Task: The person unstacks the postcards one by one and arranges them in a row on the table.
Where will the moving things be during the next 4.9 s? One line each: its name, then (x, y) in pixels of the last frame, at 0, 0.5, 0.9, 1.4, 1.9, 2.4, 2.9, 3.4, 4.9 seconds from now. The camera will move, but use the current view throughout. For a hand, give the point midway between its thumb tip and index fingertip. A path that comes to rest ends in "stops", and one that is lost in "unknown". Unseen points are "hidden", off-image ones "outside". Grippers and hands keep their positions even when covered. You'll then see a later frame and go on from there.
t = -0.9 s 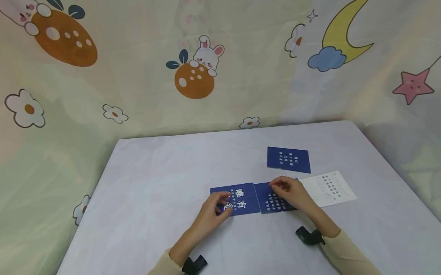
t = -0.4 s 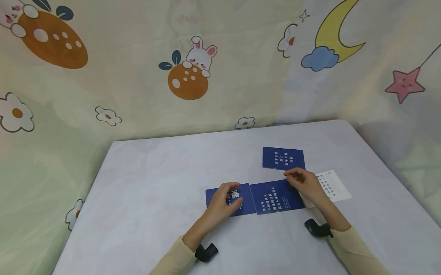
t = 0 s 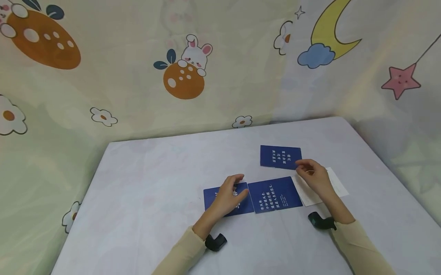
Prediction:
blue postcard with four short lines of white text: (280, 157) (280, 157) (280, 157) (280, 157) (279, 157) (275, 157) (267, 159) (253, 163) (215, 182)
left hand: (248, 183) (258, 173) (266, 169) (267, 168) (264, 167) (257, 167) (247, 169) (233, 172) (196, 194)
right hand: (300, 166) (305, 163) (305, 166) (305, 165) (306, 163) (302, 163) (294, 162) (279, 166) (241, 183)

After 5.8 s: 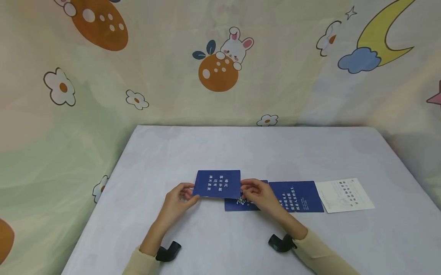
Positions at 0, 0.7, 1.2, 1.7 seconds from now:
blue postcard with four short lines of white text: (217, 184) (204, 188) (200, 191) (199, 193)
left hand: (197, 193) (184, 197) (180, 199) (179, 202)
right hand: (244, 189) (231, 193) (226, 197) (225, 199)

